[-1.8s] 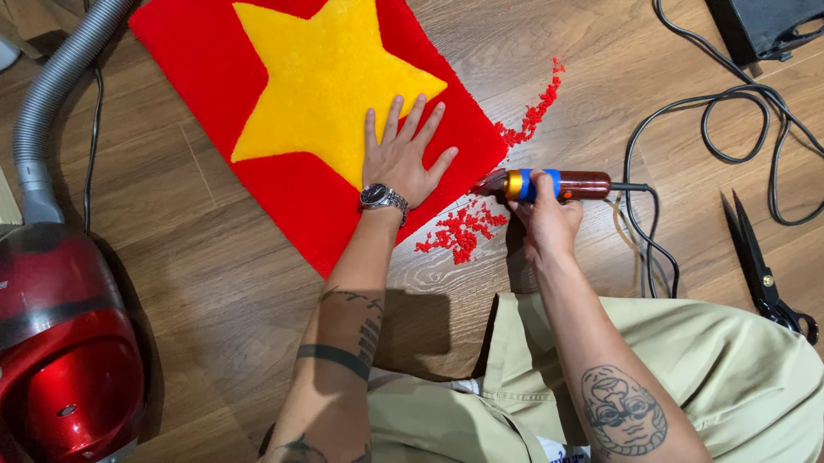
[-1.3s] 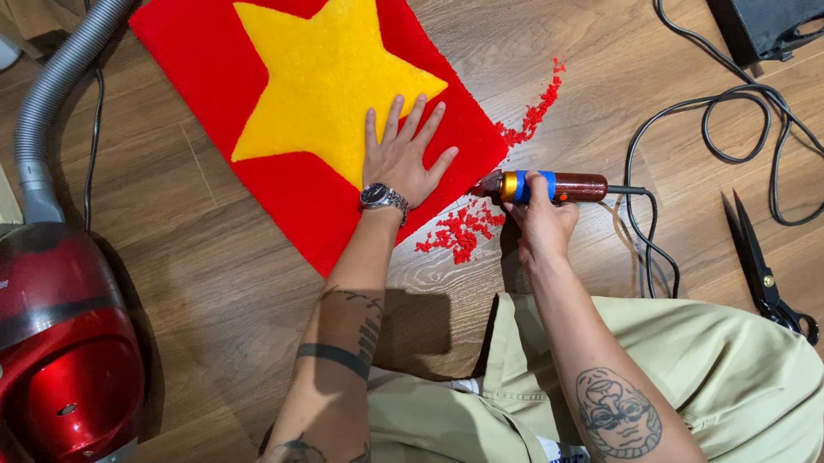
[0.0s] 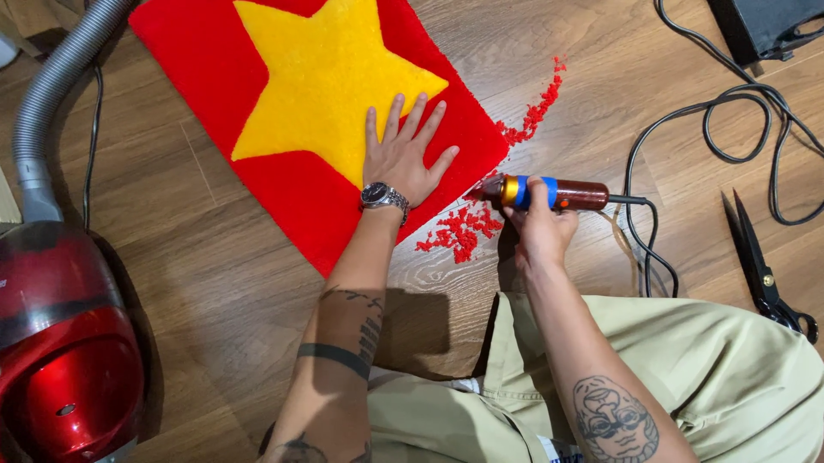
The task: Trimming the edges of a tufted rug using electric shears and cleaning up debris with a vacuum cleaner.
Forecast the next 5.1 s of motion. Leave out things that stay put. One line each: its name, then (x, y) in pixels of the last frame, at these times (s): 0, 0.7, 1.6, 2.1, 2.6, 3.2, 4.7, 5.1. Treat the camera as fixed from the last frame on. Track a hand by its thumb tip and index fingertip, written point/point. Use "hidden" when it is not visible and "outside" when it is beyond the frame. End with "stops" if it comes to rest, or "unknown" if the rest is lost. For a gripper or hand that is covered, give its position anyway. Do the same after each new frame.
electric shears with blue tape: (542, 193) (519, 201) (574, 161) (566, 166) (574, 164) (563, 170) (567, 169) (558, 174)
right hand: (535, 177)/(545, 193) (515, 183)/(528, 199) (573, 143)/(590, 163) (561, 149)/(578, 168) (570, 144)/(587, 165) (557, 152)/(574, 171) (564, 149)/(582, 172) (554, 155)/(573, 176)

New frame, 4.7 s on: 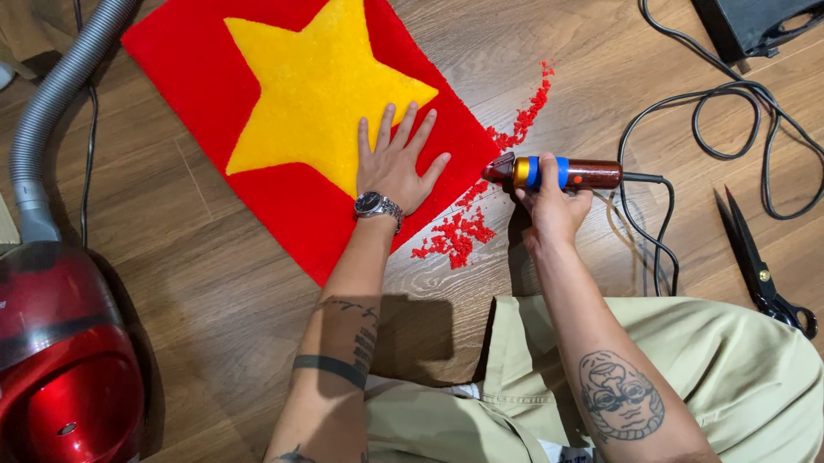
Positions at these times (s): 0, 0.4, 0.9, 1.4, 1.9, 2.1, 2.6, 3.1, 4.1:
electric shears with blue tape: (554, 172) (545, 177) (550, 178) (535, 183) (522, 188) (541, 178) (525, 187) (510, 199) (573, 181)
right hand: (550, 152)/(569, 175) (540, 159)/(560, 179) (546, 156)/(566, 178) (530, 163)/(554, 182) (517, 169)/(543, 185) (533, 158)/(559, 175) (517, 166)/(543, 182) (501, 180)/(528, 196) (574, 156)/(591, 176)

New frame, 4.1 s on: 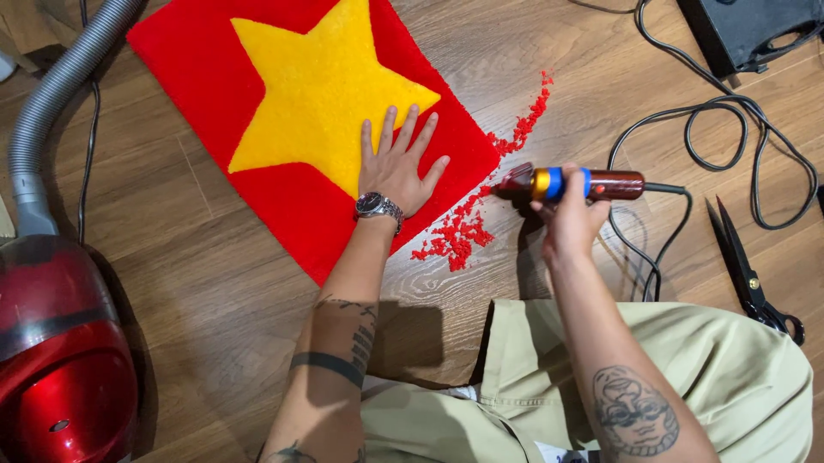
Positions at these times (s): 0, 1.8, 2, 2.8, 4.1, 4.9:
electric shears with blue tape: (570, 184) (552, 162) (549, 164) (533, 175) (568, 146) (557, 150)
right hand: (572, 160)/(588, 180) (548, 141)/(571, 161) (545, 143)/(569, 162) (526, 155)/(551, 172) (559, 127)/(586, 140) (545, 131)/(573, 143)

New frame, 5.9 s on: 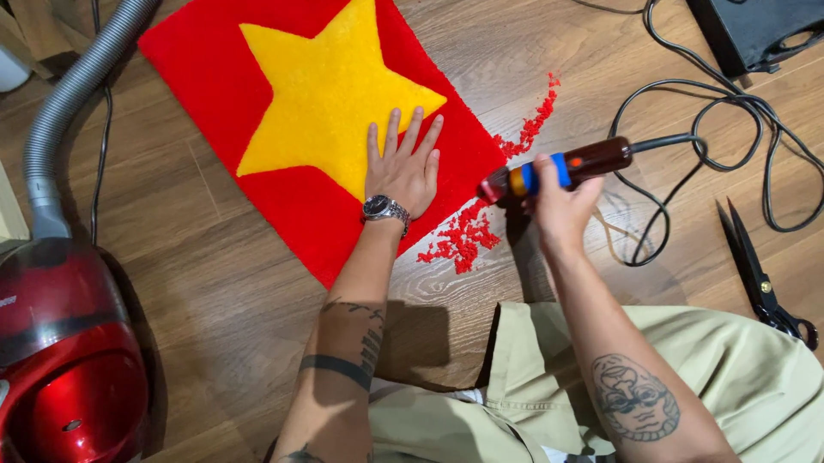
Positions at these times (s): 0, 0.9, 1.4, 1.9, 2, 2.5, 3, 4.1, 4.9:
electric shears with blue tape: (554, 171) (570, 137) (560, 138) (539, 139) (534, 143) (568, 134) (557, 128) (541, 130) (525, 141)
right hand: (547, 151)/(574, 159) (552, 126)/(590, 126) (540, 129)/(577, 129) (517, 133)/(559, 127) (514, 137)/(554, 130) (541, 124)/(589, 118) (538, 113)/(582, 108) (519, 122)/(560, 113) (501, 142)/(549, 110)

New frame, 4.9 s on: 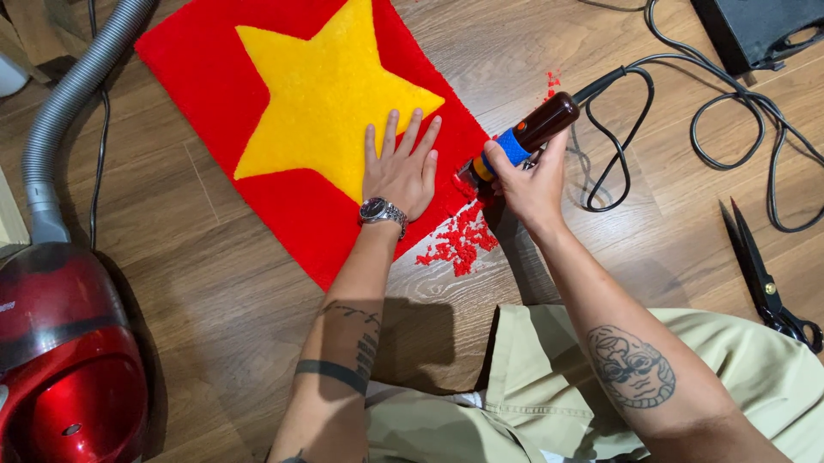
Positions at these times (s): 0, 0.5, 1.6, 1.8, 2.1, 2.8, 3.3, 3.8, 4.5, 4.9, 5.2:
electric shears with blue tape: (520, 141) (559, 123) (511, 116) (500, 125) (486, 141) (549, 146) (612, 183) (608, 243) (609, 298) stops
red vacuum cleaner with grey hose: (63, 352) (63, 352) (63, 352) (63, 352) (63, 352) (63, 352) (63, 352) (102, 332) (159, 295) (255, 299) (261, 328)
left hand: (431, 152)/(436, 121) (432, 152)/(438, 120) (404, 134)/(424, 113) (404, 134)/(424, 112) (402, 132)/(422, 110) (386, 113)/(415, 102) (294, 229)/(280, 204) (45, 399)/outside (28, 428)/(77, 453) outside outside
right hand: (496, 142)/(544, 110) (529, 117)/(582, 101) (489, 118)/(528, 91) (475, 126)/(514, 100) (462, 140)/(501, 115) (530, 141)/(565, 129) (630, 135)/(614, 160) (599, 195)/(620, 215) (602, 161)/(581, 179) (723, 82)/(668, 114) (823, 102)/(811, 102)

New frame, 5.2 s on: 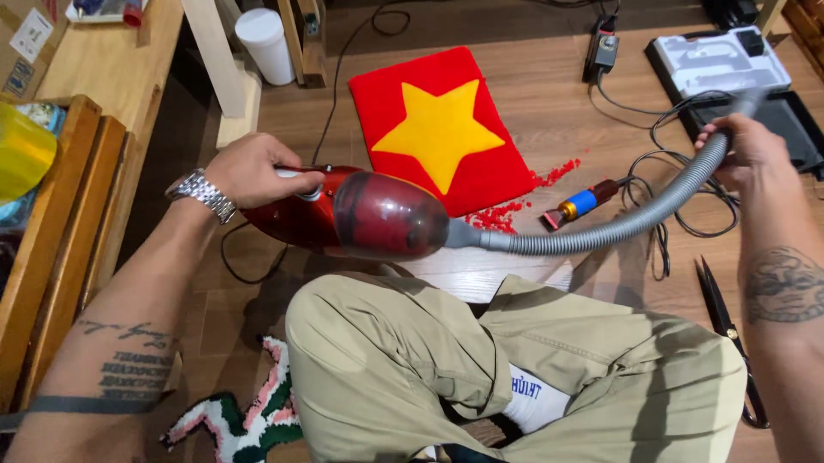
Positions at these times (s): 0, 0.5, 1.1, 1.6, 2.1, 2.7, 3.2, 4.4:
red vacuum cleaner with grey hose: (345, 213) (360, 217) (367, 224) (373, 217) (370, 212) (374, 217) (373, 215) (371, 209)
left hand: (316, 181)/(294, 191) (359, 185)/(336, 182) (364, 199)/(333, 193) (369, 192)/(339, 192) (370, 185)/(341, 187) (377, 184)/(349, 189) (372, 184)/(345, 191) (395, 173)/(375, 173)
right hand: (723, 121)/(718, 122) (571, 208)/(571, 201) (493, 213)/(485, 201) (501, 182)/(484, 179) (514, 177)/(497, 175) (510, 152)/(489, 142) (553, 148)/(538, 135) (555, 167)/(546, 152)

